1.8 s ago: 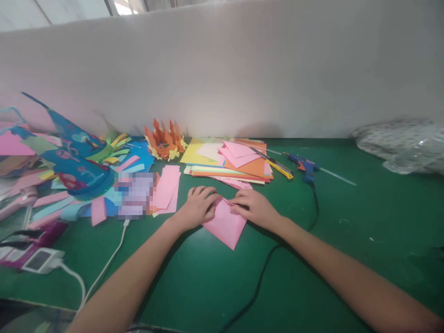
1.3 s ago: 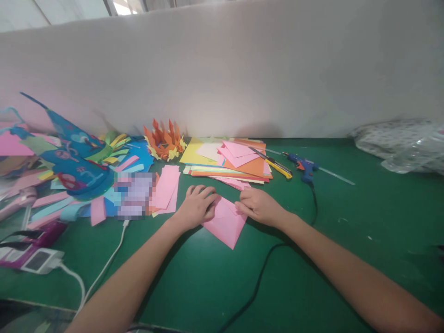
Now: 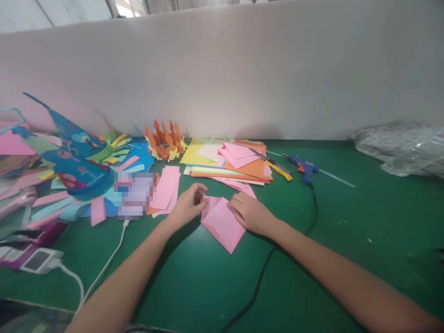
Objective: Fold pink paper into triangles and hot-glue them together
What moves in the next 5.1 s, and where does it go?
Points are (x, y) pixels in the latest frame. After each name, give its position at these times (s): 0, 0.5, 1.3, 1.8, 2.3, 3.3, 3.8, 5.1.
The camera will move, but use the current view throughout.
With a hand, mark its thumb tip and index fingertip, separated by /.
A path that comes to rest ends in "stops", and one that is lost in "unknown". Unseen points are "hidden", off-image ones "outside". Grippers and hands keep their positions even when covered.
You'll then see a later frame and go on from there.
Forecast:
left hand: (207, 200)/(206, 192) (207, 202)/(206, 196) (206, 206)/(207, 212) (207, 208)/(209, 215) (208, 210)/(209, 216) (205, 210)/(213, 214) (206, 214)/(210, 218) (209, 210)/(207, 205)
right hand: (232, 209)/(229, 210) (233, 208)/(221, 201) stops

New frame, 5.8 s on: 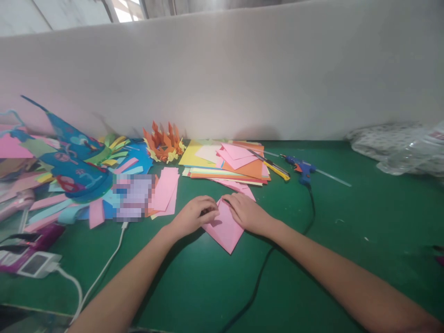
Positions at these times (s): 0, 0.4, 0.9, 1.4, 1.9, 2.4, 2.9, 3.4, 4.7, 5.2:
pink folded paper: (225, 227) (224, 226) (224, 226) (224, 226) (225, 227) (223, 216) (227, 212) (224, 204) (223, 212) (221, 209)
left hand: (218, 213)/(218, 216) (217, 211)/(224, 209) (215, 211)/(222, 200) (215, 207)/(216, 211) (216, 215)/(212, 208) (214, 204)/(214, 204) (221, 222)/(221, 208) (210, 204)/(210, 208) (205, 223)/(220, 212) (207, 213)/(210, 217)
right hand: (229, 206)/(222, 201) (230, 207)/(222, 200) (230, 207)/(224, 205) (230, 207)/(224, 200) (233, 209)/(227, 192) (234, 202)/(230, 201) (237, 199)/(233, 202) (238, 203)/(239, 192) (243, 212)/(229, 210) (239, 214)/(225, 216)

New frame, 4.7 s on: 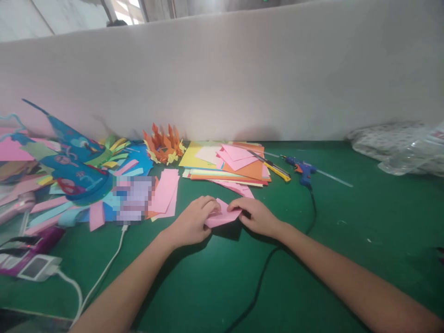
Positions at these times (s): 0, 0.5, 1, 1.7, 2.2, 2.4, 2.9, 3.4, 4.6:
pink folded paper: (223, 214) (221, 211) (221, 222) (223, 224) (221, 221) (221, 223) (220, 209) stops
left hand: (205, 225)/(220, 215) (207, 215)/(211, 219) (221, 254)/(214, 225) (220, 239)/(225, 204) (208, 229)/(217, 208) (210, 229)/(219, 221) (213, 213)/(210, 220) (209, 209)/(211, 212) (204, 214)/(215, 214)
right hand: (243, 213)/(229, 212) (239, 216)/(225, 218) (234, 242)/(225, 225) (230, 229)/(236, 220) (238, 216)/(231, 215) (233, 243)/(224, 219) (232, 214)/(230, 218) (234, 209)/(226, 207) (239, 210)/(227, 210)

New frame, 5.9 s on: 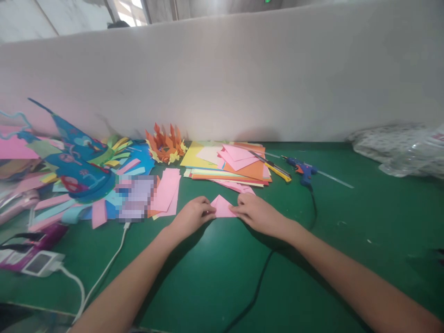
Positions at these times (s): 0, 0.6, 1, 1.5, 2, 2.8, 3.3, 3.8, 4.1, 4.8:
left hand: (215, 215)/(216, 213) (225, 212)/(222, 205) (218, 211)/(226, 202) (214, 206)/(214, 198) (214, 206)/(217, 199) (214, 210)/(216, 213) (215, 214)/(216, 218) (212, 214)/(215, 221) (211, 215)/(218, 223) (216, 222)/(218, 225)
right hand: (236, 211)/(233, 214) (235, 222)/(232, 224) (236, 224)/(232, 223) (230, 206)/(225, 199) (231, 210)/(224, 200) (227, 214)/(227, 216) (226, 215)/(228, 219) (228, 218)/(225, 219) (229, 219)/(223, 220) (228, 219)/(228, 218)

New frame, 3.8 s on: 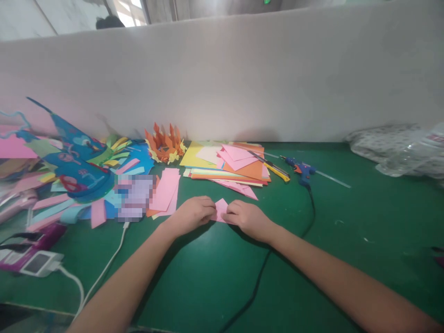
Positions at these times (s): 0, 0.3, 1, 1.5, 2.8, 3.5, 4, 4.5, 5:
pink folded paper: (221, 211) (221, 211) (221, 211) (220, 212) (249, 189) stops
pink creased paper sheet: (238, 157) (238, 157) (238, 157) (238, 157) (238, 157) (236, 157) (234, 158) (222, 171) (220, 175)
pink paper triangle: hidden hidden hidden hidden (229, 157) (229, 157) (231, 157) (225, 168) (224, 171)
left hand: (211, 213)/(214, 220) (210, 215)/(217, 222) (215, 222)/(217, 224) (211, 216)/(208, 219) (251, 184)/(258, 188) (243, 203)/(250, 197) (235, 202)/(246, 198) (215, 184)/(208, 172) (215, 187)/(213, 175)
right hand: (227, 218)/(224, 219) (227, 218)/(222, 220) (227, 219)/(227, 217) (226, 226)/(222, 214) (245, 199)/(246, 199) (240, 169)/(241, 154) (236, 164)/(235, 164) (230, 173)/(230, 177) (223, 180)/(226, 179)

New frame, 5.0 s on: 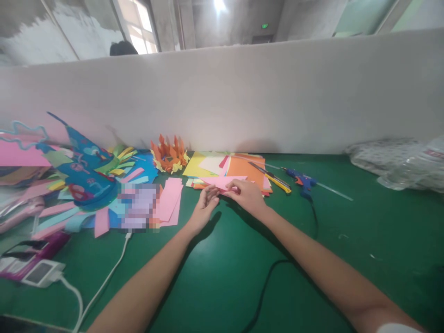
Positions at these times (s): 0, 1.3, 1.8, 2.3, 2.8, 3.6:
pink creased paper sheet: (222, 186) (223, 208) (227, 225) (224, 234) (223, 220) (229, 222)
pink paper triangle: (226, 182) (234, 187) stops
left hand: (218, 198)/(216, 185) (218, 200)/(221, 192) (218, 209)/(206, 191) (214, 212)/(215, 209) (210, 204)/(207, 200) (215, 216)/(215, 207)
right hand: (225, 191)/(228, 190) (231, 215)/(245, 223) (241, 204)/(246, 210) (245, 200)/(232, 203) (244, 208)/(236, 195) (238, 224)/(233, 225)

